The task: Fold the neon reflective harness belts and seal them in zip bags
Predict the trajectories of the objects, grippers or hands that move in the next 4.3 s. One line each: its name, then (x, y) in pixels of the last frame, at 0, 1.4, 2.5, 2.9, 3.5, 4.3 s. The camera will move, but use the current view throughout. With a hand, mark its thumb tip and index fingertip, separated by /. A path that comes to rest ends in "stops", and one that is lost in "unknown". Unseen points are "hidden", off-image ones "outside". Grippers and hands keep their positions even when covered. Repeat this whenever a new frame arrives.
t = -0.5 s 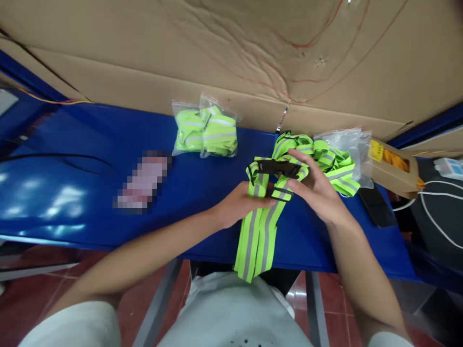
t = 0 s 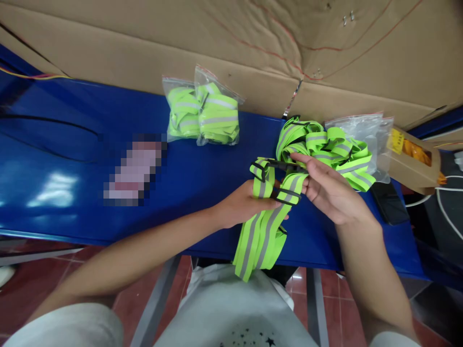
neon reflective harness belt: (271, 202) (269, 204) (268, 197) (271, 197) (263, 208) (281, 201)
left hand: (289, 206)/(290, 197) (283, 204)/(285, 187) (282, 181)/(288, 179) (283, 191)/(289, 177) (275, 186)/(282, 179) (277, 188)/(289, 186)
right hand: (304, 160)/(290, 158) (280, 193)/(273, 168) (294, 174)/(300, 145) (286, 182)/(288, 162) (278, 208)/(271, 192) (296, 181)/(282, 176)

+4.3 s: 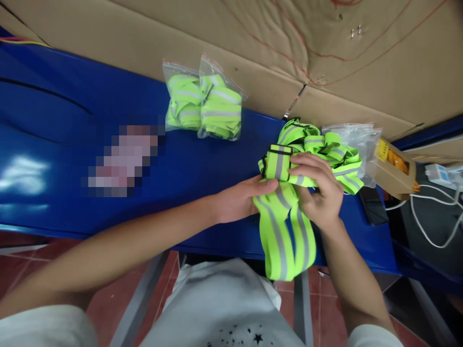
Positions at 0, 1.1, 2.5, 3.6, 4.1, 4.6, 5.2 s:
neon reflective harness belt: (284, 198) (287, 192) (278, 191) (279, 193) (265, 184) (273, 183) (263, 168)
left hand: (283, 184)/(291, 184) (290, 204)/(297, 155) (290, 208)/(290, 191) (296, 213)/(293, 205) (283, 183)/(288, 178) (282, 200)/(274, 165) (276, 174)/(276, 175)
right hand: (297, 180)/(287, 174) (305, 194)/(314, 159) (283, 198)/(284, 163) (283, 195)/(289, 170) (281, 202)/(269, 183) (274, 191)/(278, 167) (271, 192)/(261, 173)

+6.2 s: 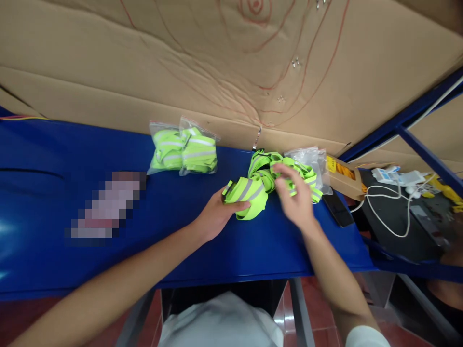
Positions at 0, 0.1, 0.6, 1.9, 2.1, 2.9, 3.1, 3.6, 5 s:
neon reflective harness belt: (248, 197) (246, 193) (239, 186) (246, 196) (250, 209) (252, 217) (250, 218) (255, 214) (244, 199)
clear zip bag: (310, 161) (304, 157) (332, 152) (274, 181) (275, 195) (268, 180) (268, 178) (262, 190) (234, 163)
left hand: (253, 204)/(250, 187) (251, 201)/(248, 184) (235, 197)/(238, 173) (241, 209)/(245, 185) (244, 223)/(243, 199) (254, 231)/(257, 198) (252, 233)/(257, 201) (252, 229)/(258, 201) (243, 192)/(232, 177)
right hand: (282, 175)/(278, 163) (307, 156)/(309, 149) (355, 142)/(345, 137) (264, 205)/(261, 196) (276, 191)/(273, 189) (266, 205)/(250, 202) (269, 201)/(252, 200) (267, 200)/(255, 197) (250, 196)/(244, 192)

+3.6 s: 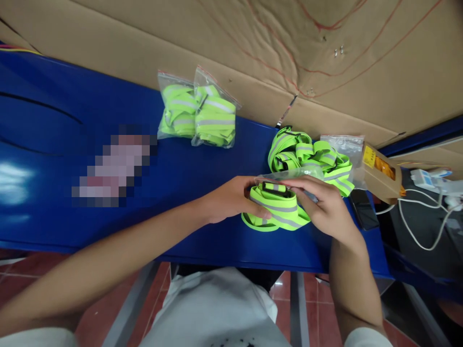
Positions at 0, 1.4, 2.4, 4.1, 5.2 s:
neon reflective harness belt: (277, 205) (267, 186) (261, 177) (287, 160) (232, 231)
clear zip bag: (284, 177) (257, 140) (252, 149) (274, 144) (245, 222)
left hand: (274, 223)/(281, 191) (270, 179)/(254, 157) (272, 178)/(276, 167) (268, 194)/(265, 144) (278, 219)/(266, 198)
right hand: (293, 192)/(280, 186) (274, 184)/(265, 177) (256, 198)/(276, 160) (294, 181)/(291, 156) (263, 247)/(244, 213)

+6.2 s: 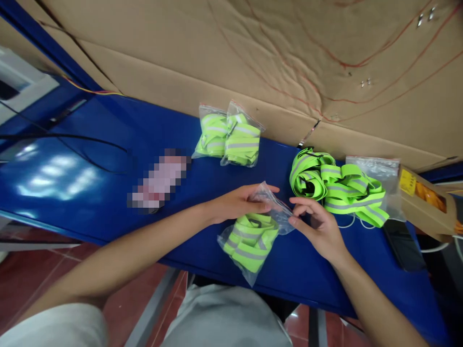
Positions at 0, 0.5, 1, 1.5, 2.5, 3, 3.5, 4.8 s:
neon reflective harness belt: (250, 240) (249, 236) (241, 231) (243, 232) (246, 251) (247, 252) (248, 255) (256, 250)
clear zip bag: (255, 231) (253, 228) (250, 223) (252, 223) (257, 241) (257, 242) (259, 246) (265, 246)
left hand: (277, 210)/(281, 193) (276, 196)/(277, 210) (275, 196)/(279, 205) (269, 183)/(277, 194) (278, 200)/(285, 213) (277, 200)/(282, 215) (280, 209)/(266, 222) (283, 244)/(285, 215)
right hand: (288, 221)/(289, 203) (290, 224)/(287, 217) (296, 223)/(288, 222) (290, 230)/(293, 237) (285, 229)/(290, 240) (284, 231)/(289, 241) (282, 228)/(289, 237) (290, 221)/(287, 226)

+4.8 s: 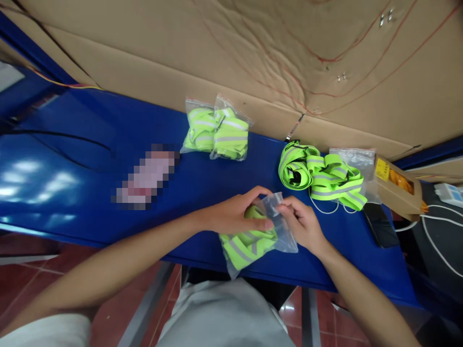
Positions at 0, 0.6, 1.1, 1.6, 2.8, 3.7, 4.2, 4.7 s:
neon reflective harness belt: (248, 239) (261, 143) (258, 141) stops
clear zip bag: (257, 234) (262, 138) (259, 135) stops
neon reflective harness belt: (298, 167) (298, 167) (298, 167) (298, 166) (261, 205) (253, 215) (251, 214) (254, 218)
left hand: (272, 228)/(274, 202) (263, 152)/(259, 116) (265, 198)/(270, 194) (265, 202)/(268, 202) (259, 189)/(264, 170) (269, 226)/(275, 216) (264, 203)/(267, 192) (265, 209)/(276, 192)
right hand: (278, 208)/(277, 213) (314, 192)/(304, 190) (372, 173)/(363, 169) (291, 182)/(294, 162) (263, 252)/(252, 219) (247, 278)/(234, 268) (245, 288)/(239, 255) (258, 274)/(259, 277)

